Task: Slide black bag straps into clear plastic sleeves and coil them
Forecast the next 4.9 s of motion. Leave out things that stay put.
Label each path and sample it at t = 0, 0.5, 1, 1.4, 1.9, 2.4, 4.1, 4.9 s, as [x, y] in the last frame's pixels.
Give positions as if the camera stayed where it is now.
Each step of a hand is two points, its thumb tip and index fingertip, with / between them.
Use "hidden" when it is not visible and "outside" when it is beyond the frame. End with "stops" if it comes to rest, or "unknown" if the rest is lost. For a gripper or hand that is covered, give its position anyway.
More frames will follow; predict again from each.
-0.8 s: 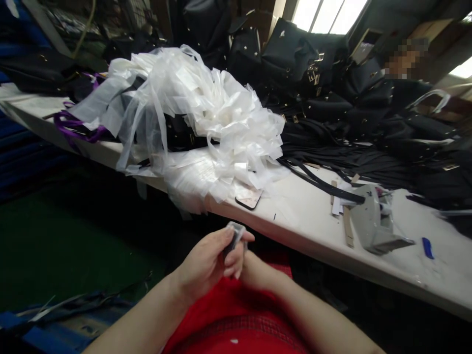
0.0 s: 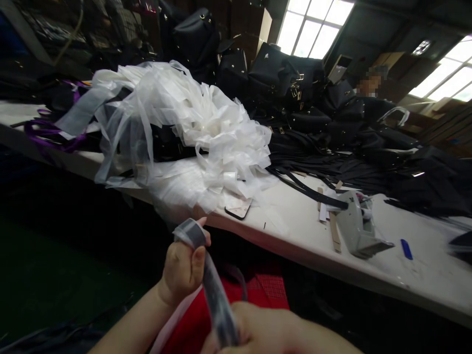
black strap in clear plastic sleeve: [203, 261] [213, 241] [233, 263] [186, 241] [233, 273] [235, 275] hidden hidden
small stack of white paper strips: [323, 209] [323, 209] [323, 209] [323, 209] [323, 209] [323, 209] [325, 209] [333, 233]
left hand: [207, 255]/[212, 232] [205, 230]/[222, 237] [228, 251]/[232, 293] [168, 207]/[195, 205] [237, 270]/[217, 292] [227, 240]/[233, 273] unknown
right hand: [213, 348]/outside [211, 293]/[209, 298] [242, 263]/[235, 229] [206, 301]/[199, 316] [242, 264]/[244, 267] [243, 265]/[232, 265] [321, 217]/[328, 215] [345, 254]/[341, 257]

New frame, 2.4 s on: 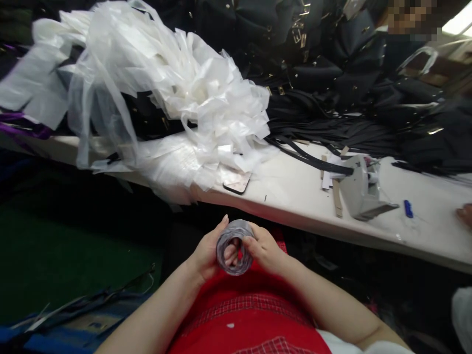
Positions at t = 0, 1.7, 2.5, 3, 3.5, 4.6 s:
black strap in clear plastic sleeve: [235, 247] hidden hidden [254, 261] [253, 263] [246, 267]
small stack of white paper strips: [327, 177] [327, 178] [334, 201] [298, 188] [293, 183] [297, 188]
right hand: [242, 238]/[233, 237] [323, 187]/[330, 183] [345, 219]/[341, 222] [306, 200]/[306, 197] [298, 191]/[300, 192] [308, 188]/[310, 192]

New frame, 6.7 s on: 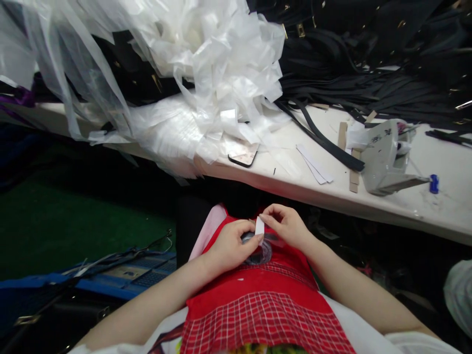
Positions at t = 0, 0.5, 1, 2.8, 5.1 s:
black strap in clear plastic sleeve: [257, 247] [258, 250] [258, 250] [262, 219] hidden
left hand: [262, 235]/[262, 238] [261, 235]/[261, 240] [262, 239]/[255, 230] [267, 220]/[260, 208] unknown
right hand: [258, 217]/[261, 223] [263, 227]/[259, 233] [259, 235]/[264, 236] [389, 189]/[388, 196] unknown

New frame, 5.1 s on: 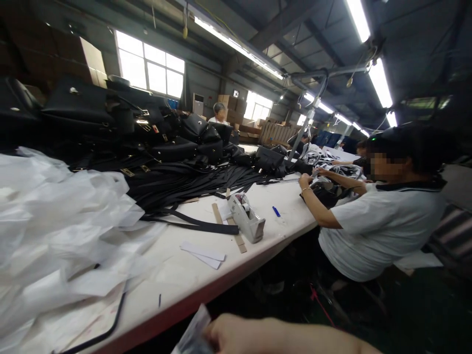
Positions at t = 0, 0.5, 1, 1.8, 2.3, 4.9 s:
clear plastic sleeve: hidden hidden hidden [132, 272] [112, 287] [152, 313]

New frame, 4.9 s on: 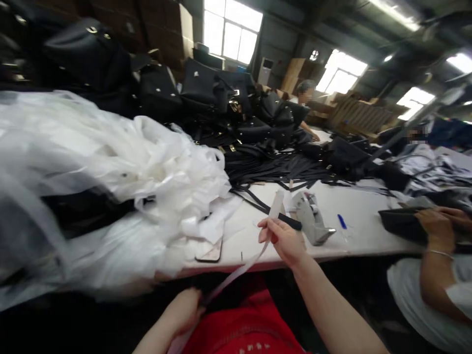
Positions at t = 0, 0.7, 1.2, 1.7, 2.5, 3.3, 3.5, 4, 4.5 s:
clear plastic sleeve: [247, 265] [238, 272] [230, 278] [223, 293] [188, 283] [211, 271] [218, 273] [232, 263] [271, 303]
clear plastic sleeve: hidden hidden hidden hidden [200, 231] [225, 224] [232, 224] [237, 218] [217, 261]
right hand: [268, 219]/[259, 226] [221, 263]/[223, 270] [235, 272]/[239, 287] [233, 285]/[228, 289] [215, 230]/[218, 234] [239, 225]/[244, 231] [250, 231]/[247, 231] [254, 235]/[256, 239] [255, 259]/[231, 257]

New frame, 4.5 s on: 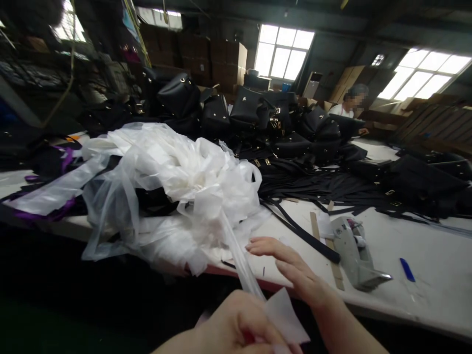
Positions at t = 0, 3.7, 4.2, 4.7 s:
clear plastic sleeve: [240, 261] [85, 288] [187, 296] [210, 280]
left hand: [294, 349]/outside [116, 200]/[119, 205] [194, 274]/[199, 275] [214, 302]/[220, 308]

